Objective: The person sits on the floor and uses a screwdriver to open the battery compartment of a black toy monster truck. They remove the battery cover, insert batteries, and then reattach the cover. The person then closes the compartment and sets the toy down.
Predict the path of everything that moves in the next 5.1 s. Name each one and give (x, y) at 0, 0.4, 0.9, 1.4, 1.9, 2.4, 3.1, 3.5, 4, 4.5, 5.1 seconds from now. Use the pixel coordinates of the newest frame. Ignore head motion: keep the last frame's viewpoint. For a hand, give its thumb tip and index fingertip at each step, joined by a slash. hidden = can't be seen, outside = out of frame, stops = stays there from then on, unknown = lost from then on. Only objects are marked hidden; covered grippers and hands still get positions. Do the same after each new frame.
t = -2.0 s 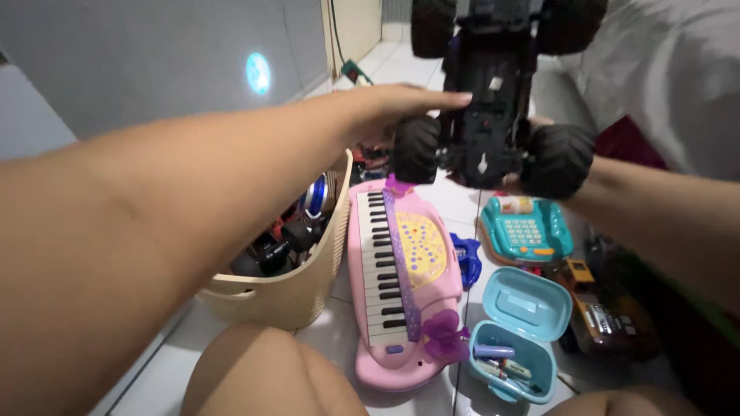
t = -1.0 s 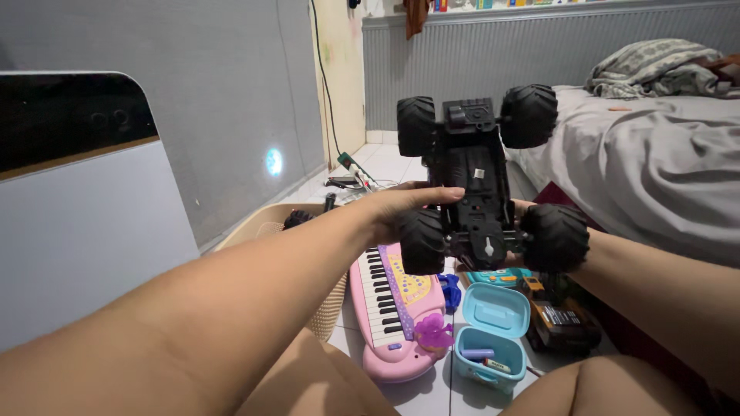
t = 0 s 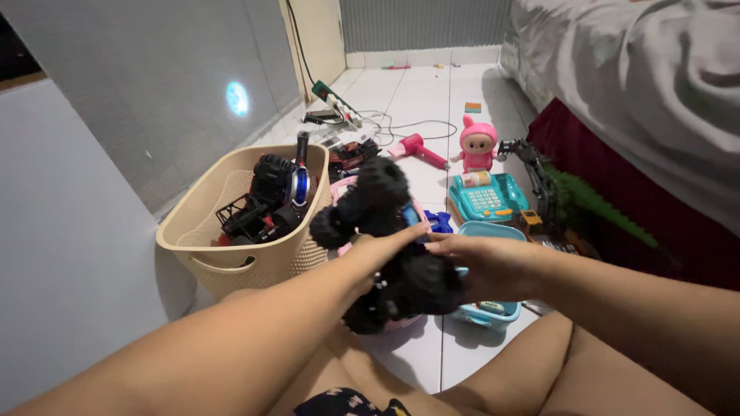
black toy monster truck: (385, 248) (381, 233) (380, 241) (387, 234) (395, 233) (393, 235) (393, 241) (390, 237) (394, 236) (387, 245) (383, 242)
long thin screwdriver: (534, 310) (534, 310) (534, 310) (511, 299) (501, 269) (497, 239) (510, 195) (495, 173) (475, 210) (452, 252) (443, 262)
left hand: (423, 227)/(400, 239) (412, 225)/(352, 224) (411, 240)/(355, 236) (414, 239)/(356, 230) (426, 240)/(366, 228) (425, 241)/(364, 229) (405, 261)/(365, 224) (387, 286)/(363, 214) (381, 291)/(363, 242) (374, 295)/(363, 245) (361, 273)/(346, 259)
right hand: (434, 242)/(417, 244) (509, 261)/(515, 264) (491, 271)/(481, 275) (513, 310)/(519, 306) (506, 287)/(503, 274) (501, 255)/(504, 246) (508, 217)/(512, 213) (501, 179)/(494, 179) (476, 213)/(473, 212) (480, 250)/(458, 244) (467, 259)/(455, 260)

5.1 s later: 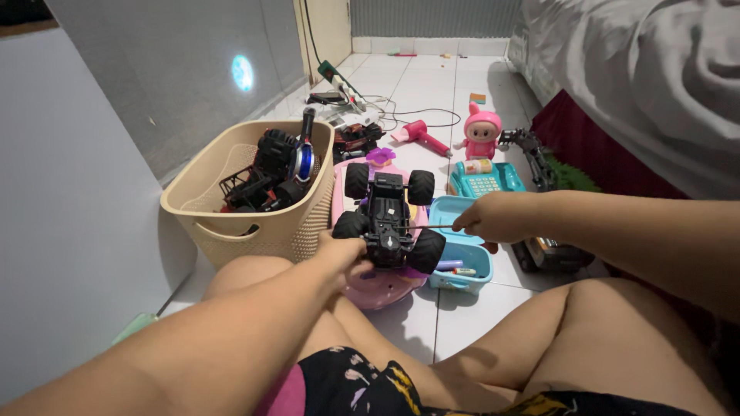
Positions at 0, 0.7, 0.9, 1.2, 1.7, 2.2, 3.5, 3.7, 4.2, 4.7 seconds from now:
long thin screwdriver: (446, 228) (450, 225) (461, 219) (465, 207) (479, 194) (477, 205) (463, 212) (463, 208) stops
left hand: (364, 244)/(350, 231) (371, 212)/(372, 227) (375, 211)/(373, 223) (382, 212)/(379, 223) (389, 208)/(387, 216) (394, 230)/(379, 230) (373, 218)/(349, 222) (375, 220)/(368, 222) (378, 226)/(368, 226) (378, 226)/(366, 230)
right hand: (469, 231)/(457, 233) (466, 225)/(463, 228) (479, 227)/(482, 225) (492, 224)/(478, 208) (510, 204)/(499, 192) (502, 212)/(495, 209) (482, 214)/(490, 213) (485, 210)/(486, 207) stops

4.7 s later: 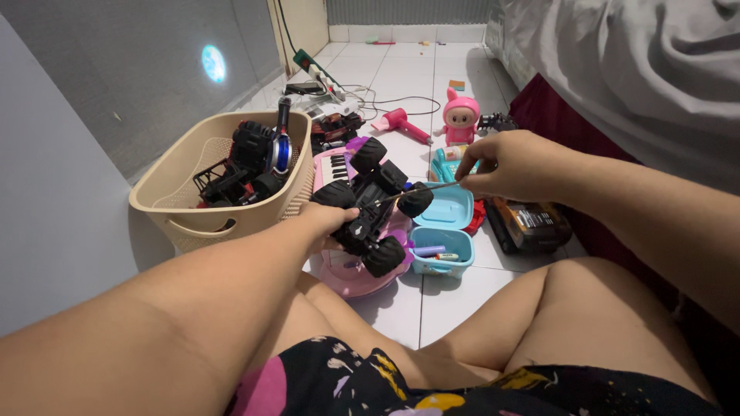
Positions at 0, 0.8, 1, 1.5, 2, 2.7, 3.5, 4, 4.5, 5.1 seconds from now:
right hand: (463, 188)/(466, 184) (461, 190)/(463, 182) (461, 189)/(461, 184) (459, 188)/(477, 174) (454, 176)/(481, 194) (458, 175)/(485, 193) (461, 175)/(491, 184) (457, 192)/(465, 195) (461, 180)/(496, 203) (458, 175)/(487, 177)

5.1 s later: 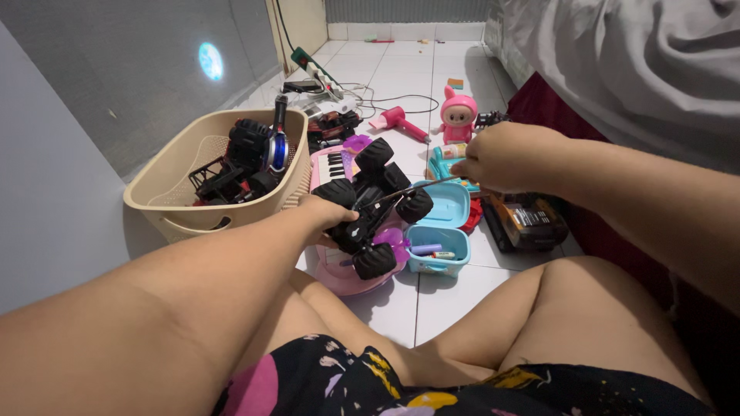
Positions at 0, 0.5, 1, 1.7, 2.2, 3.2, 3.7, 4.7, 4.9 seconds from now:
long thin screwdriver: (442, 180) (441, 184) (444, 186) (435, 178) (440, 185) (435, 181) (440, 176) (445, 189) (449, 194)
left hand: (356, 217)/(341, 213) (355, 216)/(343, 212) (357, 216)/(339, 210) (355, 216)/(343, 213) (356, 215)/(341, 213) (356, 215)/(335, 209) (357, 215)/(342, 212) (357, 217)/(325, 204) (357, 217)/(328, 205)
right hand: (455, 172)/(484, 174) (457, 192)/(466, 173) (471, 190)/(457, 177) (452, 179)/(462, 167) (458, 187)/(475, 180) (460, 188)/(474, 178) (465, 183)/(464, 161) (452, 177)/(480, 186) (459, 181)/(487, 208)

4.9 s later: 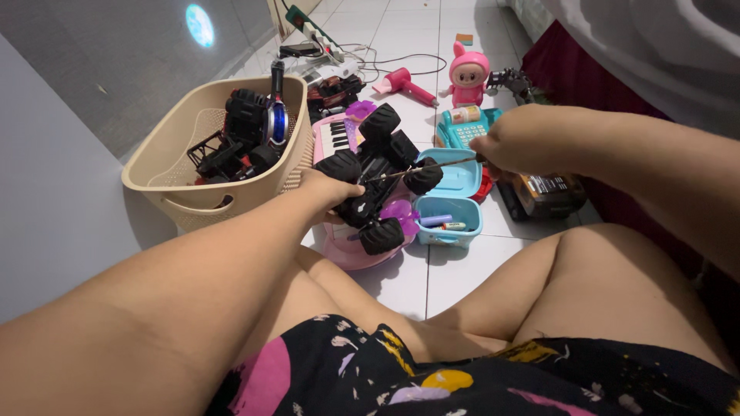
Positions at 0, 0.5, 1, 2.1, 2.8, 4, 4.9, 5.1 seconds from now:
long thin screwdriver: (458, 162) (456, 158) (452, 173) (444, 173) (456, 163) (446, 153) (452, 150) (455, 150)
right hand: (470, 148)/(500, 176) (467, 145)/(495, 161) (472, 174)/(500, 165) (463, 180)/(467, 172) (474, 143)/(496, 171) (461, 158)/(490, 146) (471, 158)/(498, 143) (477, 164)/(483, 138)

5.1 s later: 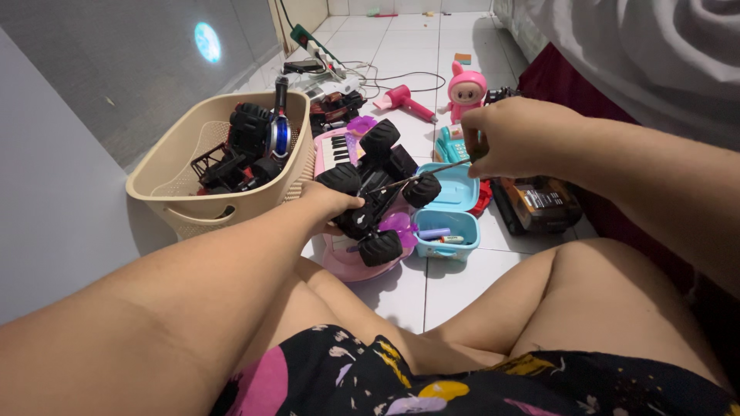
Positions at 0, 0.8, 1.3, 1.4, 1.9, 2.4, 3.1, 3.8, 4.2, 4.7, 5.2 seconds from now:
long thin screwdriver: (454, 164) (448, 173) (453, 169) (445, 175) (453, 172) (451, 182) (453, 188) (456, 184) (452, 194) (447, 188) (441, 192)
right hand: (475, 178)/(481, 154) (461, 173)/(499, 170) (472, 183)/(486, 160) (462, 182)/(491, 167) (461, 190)/(491, 170) (468, 188)/(499, 176) (466, 195)/(491, 190) (470, 210)/(471, 183) (472, 208)/(484, 198) (458, 190)/(463, 193) (453, 201)/(467, 199)

